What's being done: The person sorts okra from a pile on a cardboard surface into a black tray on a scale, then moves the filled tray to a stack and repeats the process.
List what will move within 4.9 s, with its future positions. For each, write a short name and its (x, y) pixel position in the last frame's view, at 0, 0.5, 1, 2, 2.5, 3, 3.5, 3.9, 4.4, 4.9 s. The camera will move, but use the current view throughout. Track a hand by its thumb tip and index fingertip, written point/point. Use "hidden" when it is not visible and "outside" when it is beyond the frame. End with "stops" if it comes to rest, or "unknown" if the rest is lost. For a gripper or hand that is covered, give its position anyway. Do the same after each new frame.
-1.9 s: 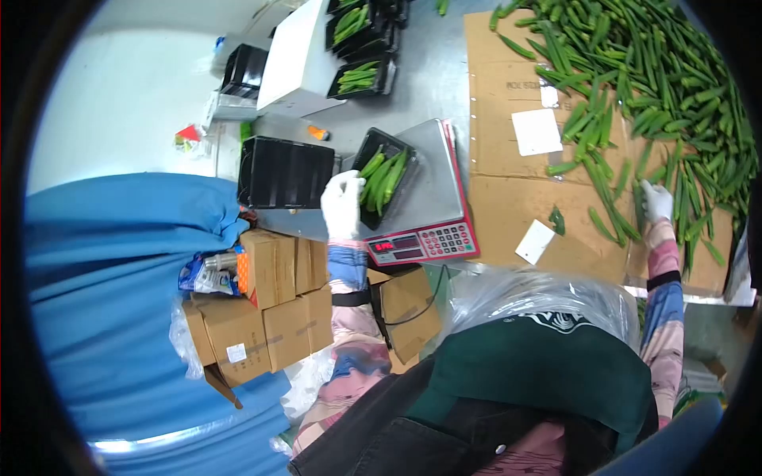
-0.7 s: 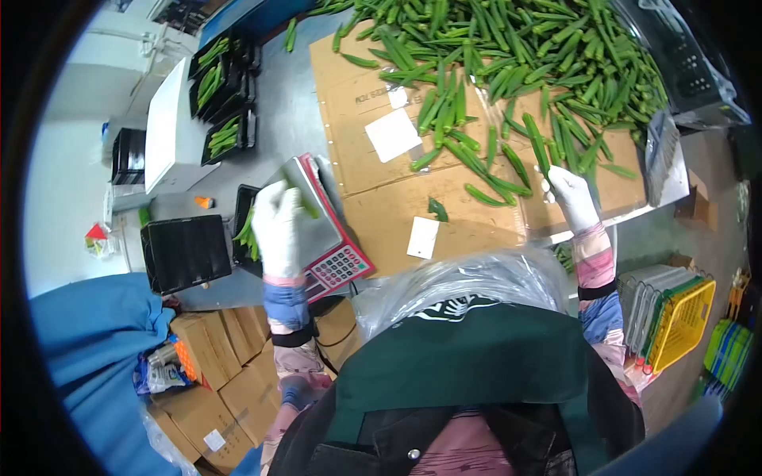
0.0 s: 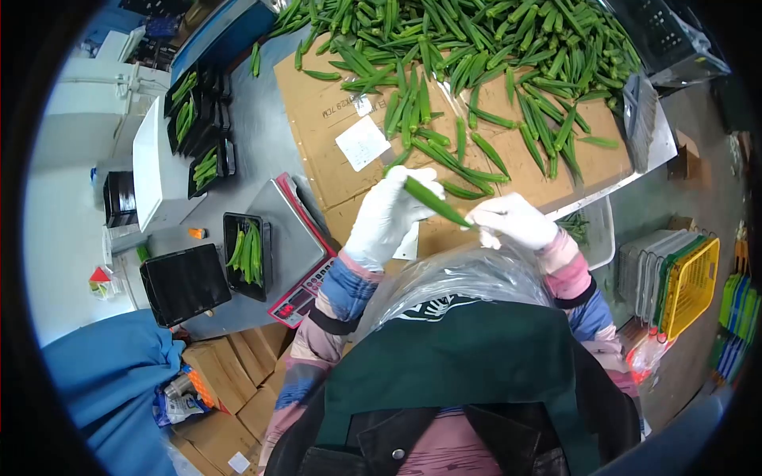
black plastic tray: (246, 255) (246, 255) (246, 255) (246, 255) (246, 255) (246, 255) (246, 255) (246, 255) (246, 255) (257, 237)
long okra pod: (435, 202) (386, 215) (214, 230) hidden hidden hidden hidden hidden hidden hidden
pair of okra pods: hidden hidden hidden hidden (483, 179) (473, 178) (407, 221) (402, 213) (489, 196) hidden
left hand: (397, 169)/(427, 173) (386, 188)/(400, 175) (226, 218)/(218, 208) (235, 293)/(229, 292) (255, 277)/(244, 270) (254, 258)/(236, 247) (406, 235)/(420, 210) (388, 223)/(402, 206) (436, 235)/(440, 205) (253, 258)/(236, 246)
right hand: (476, 216)/(467, 226) (468, 168)/(464, 174) (451, 201)/(451, 209) (458, 190)/(454, 195) (489, 184)/(494, 167) (472, 192)/(465, 186) (416, 230)/(402, 236) (409, 230)/(405, 228) (483, 198)/(469, 178) (441, 208)/(436, 196)

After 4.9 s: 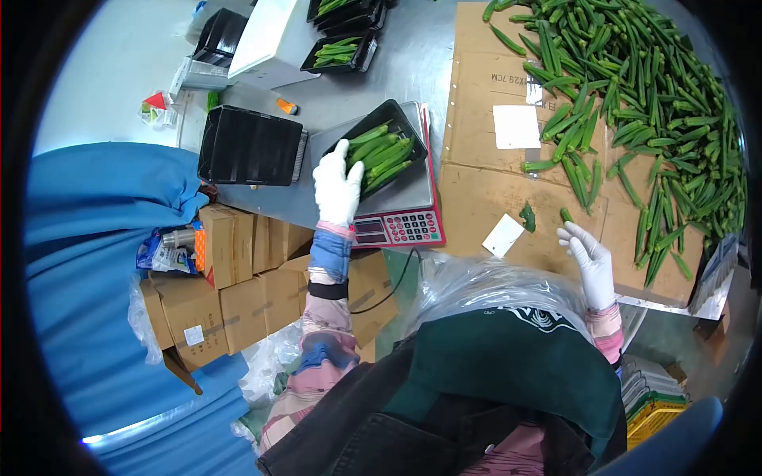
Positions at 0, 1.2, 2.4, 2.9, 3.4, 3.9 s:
black plastic tray: (379, 150) (338, 73) (340, 46) stops
black plastic tray: hidden hidden (187, 140) (369, 154) stops
bunch of okra: hidden hidden hidden hidden (560, 159) (577, 180)
bunch of okra: hidden hidden (578, 227) (580, 219) (601, 195) (674, 237)
left hand: (357, 166)/(346, 145) (309, 106)/(314, 102) (191, 157)/(192, 158) (360, 197)/(357, 180) (550, 172)/(552, 150) (572, 190)/(578, 178)
right hand: (571, 240)/(567, 225) (537, 234)/(538, 224) (562, 242)/(562, 234) (571, 228)/(581, 215) (594, 204)/(599, 195) (666, 230)/(674, 241)

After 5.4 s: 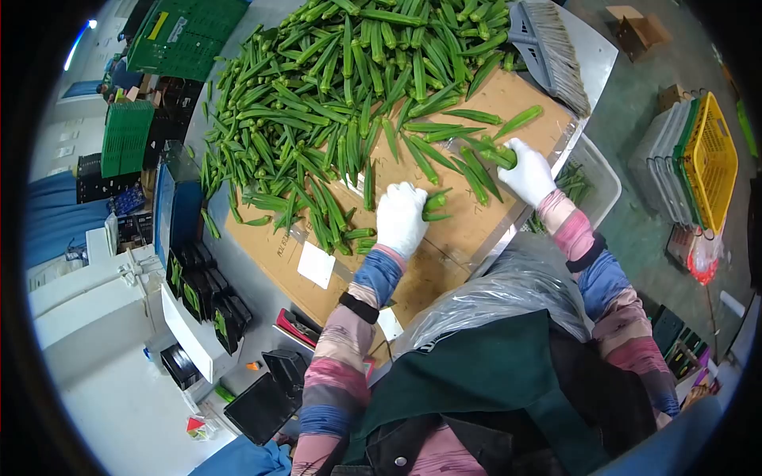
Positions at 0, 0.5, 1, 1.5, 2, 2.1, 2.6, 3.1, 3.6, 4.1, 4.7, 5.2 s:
bunch of okra: (433, 206) (439, 173) (444, 169) (410, 211) (408, 244) (403, 251) (370, 290) (293, 360) (279, 392) (275, 391) (275, 391) (283, 378)
bunch of okra: (498, 155) (476, 172) (510, 121) (465, 173) (458, 222) (452, 229) hidden hidden hidden hidden hidden hidden
left hand: (422, 207)/(421, 199) (417, 169)/(421, 160) (429, 175)/(429, 164) (411, 206)/(418, 195) (384, 231)/(419, 216) (365, 238)/(412, 218) (362, 274)/(384, 237) (283, 346)/(304, 302) (275, 379)/(270, 372) (262, 400)/(256, 396) (300, 387)/(287, 382) (304, 394)/(300, 389)
right hand: (499, 169)/(504, 150) (492, 184)/(492, 160) (525, 135)/(523, 119) (469, 193)/(473, 173) (462, 226)/(449, 220) (458, 228)/(444, 221) (412, 307)/(389, 258) (389, 284)/(381, 277) (379, 299)/(374, 294) (393, 292)/(389, 286) (394, 293)/(391, 286) (395, 286)/(392, 281)

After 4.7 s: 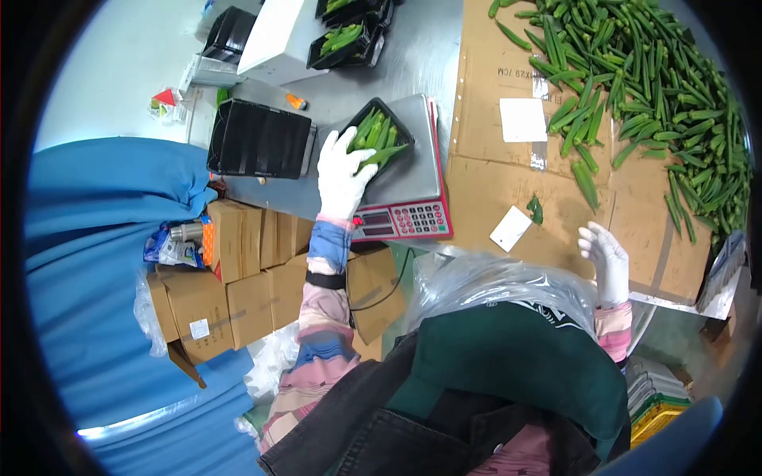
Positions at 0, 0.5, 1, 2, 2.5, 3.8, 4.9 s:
black plastic tray: (377, 140) (368, 148) (328, 37) (339, 36) stops
black plastic tray: hidden hidden hidden (188, 141) (369, 145) stops
bunch of okra: (376, 137) (368, 142) (326, 32) (336, 30) stops
bunch of okra: hidden hidden hidden (593, 185) (588, 176) (630, 146) (694, 211)
left hand: (372, 170)/(370, 151) (348, 179)/(346, 170) (306, 57)/(305, 58) (192, 145)/(193, 149) (366, 169)/(365, 154) (599, 146)/(583, 107) (651, 201)/(661, 182)
right hand: (602, 235)/(591, 225) (598, 230)/(588, 221) (590, 216)/(582, 210) (587, 225)/(580, 218) (582, 191)/(594, 181) (620, 153)/(630, 153) (687, 203)/(683, 201)

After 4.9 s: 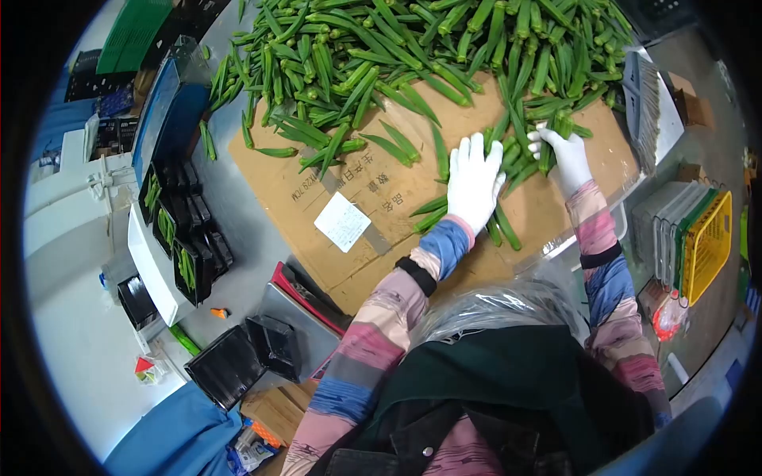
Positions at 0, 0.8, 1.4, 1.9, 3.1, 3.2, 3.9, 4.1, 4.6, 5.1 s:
bunch of okra: (555, 137) (572, 220) (594, 243) (657, 230) (557, 187) (534, 200) (527, 196) (504, 225) (518, 261) (491, 274)
small bunch of okra: hidden (478, 205) hidden hidden (508, 161) (523, 171) (457, 196) (459, 245) (474, 272) (465, 289)
left hand: (501, 175)/(497, 145) (432, 159)/(479, 156) (487, 165)/(477, 152) (539, 203)/(534, 184) (511, 180)/(501, 163) (517, 186)/(509, 163) (467, 215)/(459, 202) (465, 259)/(450, 240) (481, 281)/(483, 254) (427, 291)/(475, 262)
right hand: (543, 130)/(538, 126) (557, 216)/(552, 208) (585, 236)/(578, 227) (647, 219)/(643, 210) (563, 201)/(569, 185) (546, 202)/(545, 193) (545, 209)/(545, 195) (521, 245)/(526, 224) (518, 279)/(502, 257) (503, 286)/(486, 267)

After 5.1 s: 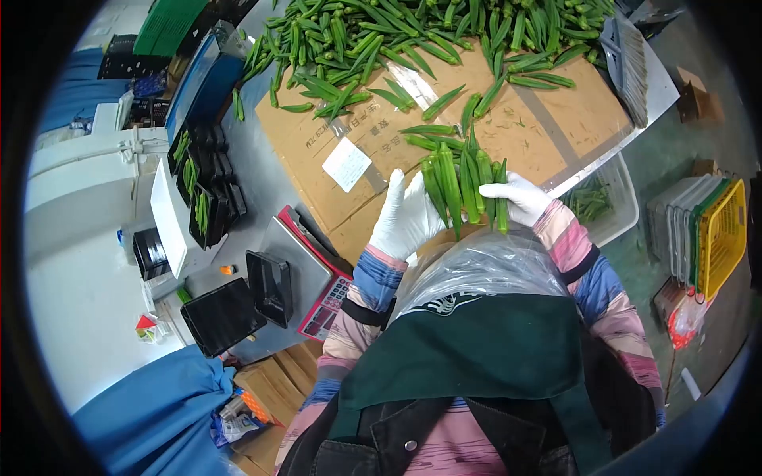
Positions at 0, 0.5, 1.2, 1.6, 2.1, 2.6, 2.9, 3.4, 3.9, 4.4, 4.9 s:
bunch of okra: (472, 184) (458, 202) (455, 207) (421, 186) (446, 192) (434, 200) (339, 203) (247, 293) (268, 281) stops
left hand: (397, 167)/(450, 160) (434, 183)/(449, 177) (410, 178)/(444, 163) (394, 170)/(437, 153) (429, 181)/(446, 161) (404, 178)/(440, 165) (301, 203)/(329, 164) (237, 289)/(232, 273) (224, 316)/(228, 311) (266, 296)/(254, 287) (246, 294)/(239, 287)
right hand: (481, 190)/(467, 179) (455, 226)/(457, 191) (459, 244)/(460, 215) (586, 212)/(601, 189) (481, 191)/(479, 169) (447, 213)/(442, 181) (465, 192)/(455, 173) (454, 199)/(444, 193) (442, 203)/(439, 201) (485, 153)/(484, 147) (435, 169)/(432, 170)

